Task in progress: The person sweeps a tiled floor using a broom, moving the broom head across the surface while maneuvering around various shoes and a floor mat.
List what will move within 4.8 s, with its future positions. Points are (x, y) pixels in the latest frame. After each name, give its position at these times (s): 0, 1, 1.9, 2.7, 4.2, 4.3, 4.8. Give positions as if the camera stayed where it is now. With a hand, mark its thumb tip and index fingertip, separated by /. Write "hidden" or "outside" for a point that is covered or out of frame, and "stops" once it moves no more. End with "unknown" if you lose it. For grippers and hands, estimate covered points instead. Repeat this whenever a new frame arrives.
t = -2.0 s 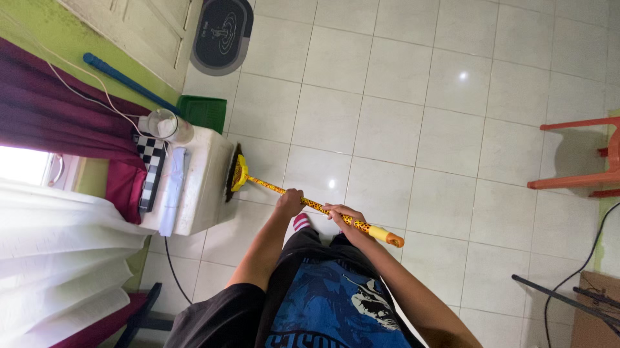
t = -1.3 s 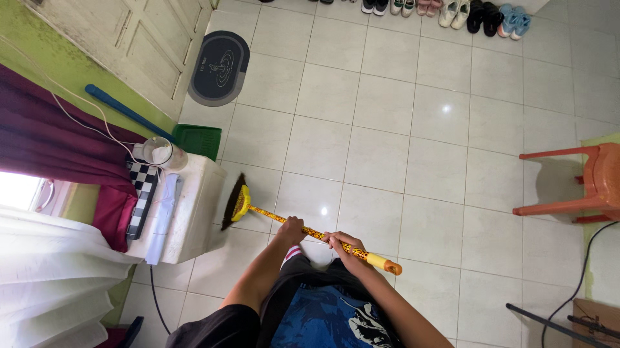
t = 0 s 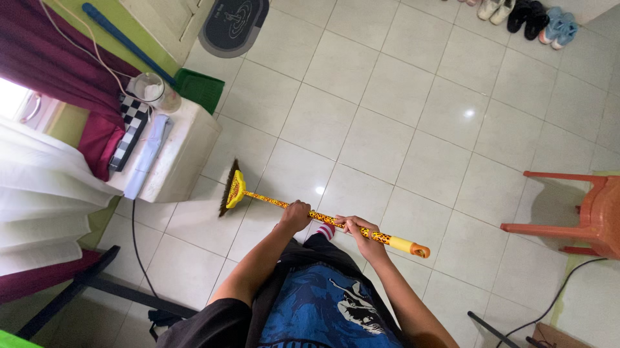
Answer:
yellow broom with leopard-print handle: (317, 216) (265, 242) (348, 268) (302, 277) (393, 273) (400, 272) (381, 269)
left hand: (312, 217)/(307, 213) (266, 240)/(262, 235) (346, 260)/(343, 255) (299, 273)/(297, 268) (383, 269)/(382, 262) (391, 262)/(388, 260) (372, 259)/(367, 258)
right hand: (349, 220)/(344, 233) (281, 255)/(275, 254) (374, 285)/(365, 291) (323, 291)/(315, 291) (425, 288)/(417, 290) (431, 288)/(425, 291) (422, 283)/(413, 291)

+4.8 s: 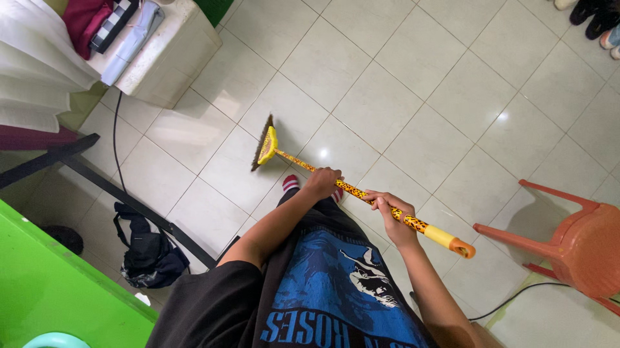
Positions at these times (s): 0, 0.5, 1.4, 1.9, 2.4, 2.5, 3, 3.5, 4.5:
yellow broom with leopard-print handle: (346, 187) (312, 185) (345, 192) (383, 190) (342, 149) (333, 140) (299, 109) (307, 108) (356, 144)
left hand: (341, 182)/(337, 180) (309, 177)/(303, 178) (344, 189)/(339, 187) (374, 190)/(374, 186) (338, 150)/(332, 150) (329, 142)/(326, 142) (294, 118)/(292, 114) (306, 115)/(300, 112) (354, 149)/(349, 146)
right hand: (380, 197)/(369, 204) (336, 195)/(330, 197) (372, 203)/(364, 206) (424, 196)/(414, 207) (376, 157)/(367, 168) (364, 147)/(355, 157) (318, 112)/(312, 114) (318, 113)/(319, 107) (382, 147)/(373, 152)

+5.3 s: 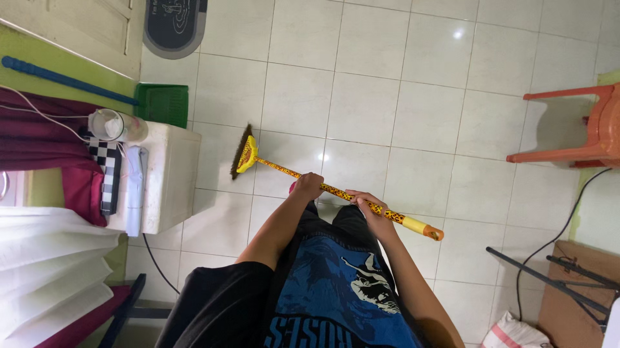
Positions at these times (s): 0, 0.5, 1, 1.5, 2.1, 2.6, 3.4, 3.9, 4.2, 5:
yellow broom with leopard-print handle: (328, 189) (331, 181) (367, 189) (353, 196) (296, 183) (271, 180) (295, 182) (279, 176) (257, 173) (271, 180)
left hand: (323, 190)/(320, 186) (329, 187)/(326, 179) (366, 184)/(359, 185) (352, 191)/(343, 193) (295, 180)/(291, 180) (272, 180)/(269, 178) (298, 183)/(301, 177) (285, 173)/(281, 174) (258, 176)/(259, 174) (271, 180)/(270, 179)
right hand: (357, 198)/(350, 201) (352, 177)/(342, 188) (383, 187)/(372, 191) (385, 197)/(383, 217) (315, 180)/(314, 196) (279, 180)/(270, 179) (297, 181)/(297, 193) (292, 172)/(288, 187) (265, 171)/(262, 184) (280, 180)/(274, 186)

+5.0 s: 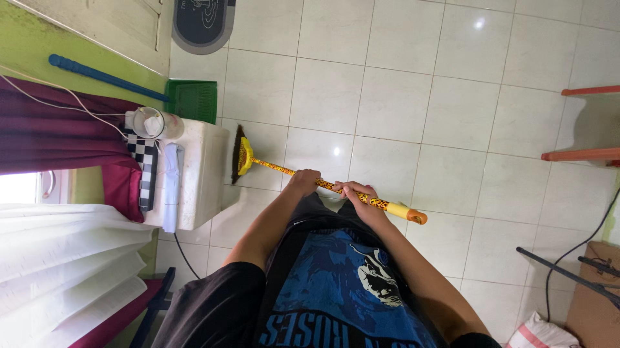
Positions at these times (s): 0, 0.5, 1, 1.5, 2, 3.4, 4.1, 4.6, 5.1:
yellow broom with leopard-print handle: (325, 185) (396, 198) (402, 199) (368, 194) (372, 199) (427, 194) (392, 184) (396, 189) (472, 211)
left hand: (319, 182)/(317, 181) (385, 196)/(383, 189) (387, 194)/(386, 190) (356, 192)/(352, 190) (360, 195)/(356, 194) (411, 187)/(405, 186) (379, 179)/(375, 176) (388, 181)/(371, 178) (457, 199)/(441, 198)
right hand: (345, 187)/(337, 193) (423, 202)/(413, 210) (440, 205)/(430, 217) (395, 202)/(385, 202) (400, 206)/(390, 206) (471, 198)/(464, 212) (422, 194)/(414, 193) (428, 201)/(421, 201) (523, 225)/(514, 229)

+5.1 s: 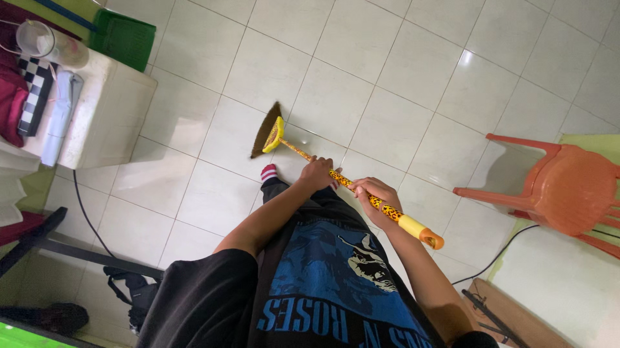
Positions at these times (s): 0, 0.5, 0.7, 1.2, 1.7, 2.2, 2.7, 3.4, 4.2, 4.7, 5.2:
yellow broom with leopard-print handle: (339, 179) (370, 203) (358, 199) (320, 186) (327, 197) (355, 216) (391, 234) (350, 211) (265, 160) (274, 162) (303, 167)
left hand: (341, 172)/(330, 170) (356, 194)/(355, 187) (344, 188)/(343, 182) (314, 169)/(309, 164) (333, 185)/(317, 172) (362, 204)/(345, 198) (387, 219)/(378, 220) (347, 193)/(340, 198) (266, 162)/(262, 151) (276, 163)/(275, 156) (302, 166)/(302, 160)
right hand: (357, 186)/(351, 190) (403, 219)/(399, 227) (385, 221)/(383, 226) (338, 222)/(333, 214) (340, 228)/(337, 221) (372, 240)/(368, 240) (419, 263)/(415, 263) (367, 235)/(362, 236) (280, 173)/(276, 177) (292, 176)/(288, 183) (333, 179)/(325, 189)

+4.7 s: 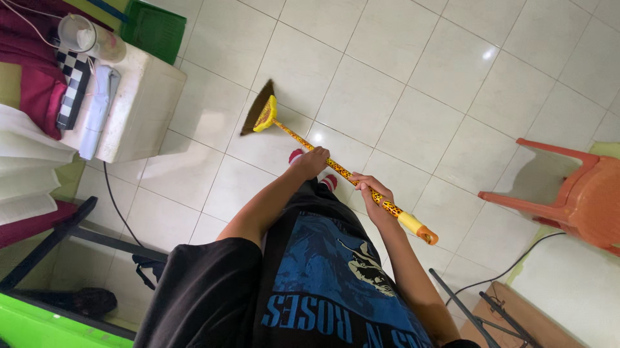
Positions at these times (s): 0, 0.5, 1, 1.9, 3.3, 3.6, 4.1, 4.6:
yellow broom with leopard-print handle: (333, 164) (367, 172) (318, 152) (263, 120) (275, 137) (256, 131) (240, 125) (247, 129)
left hand: (328, 165)/(326, 157) (356, 170)/(357, 164) (310, 150)/(311, 144) (263, 129)/(260, 120) (276, 141)/(272, 138) (258, 134)/(255, 131) (246, 129)/(243, 122) (251, 131)/(247, 126)
right hand: (362, 182)/(357, 189) (413, 190)/(401, 200) (361, 165)/(350, 174) (283, 128)/(276, 136) (302, 144)/(292, 152) (281, 138)/(272, 147) (257, 132)/(250, 138) (261, 134)/(254, 141)

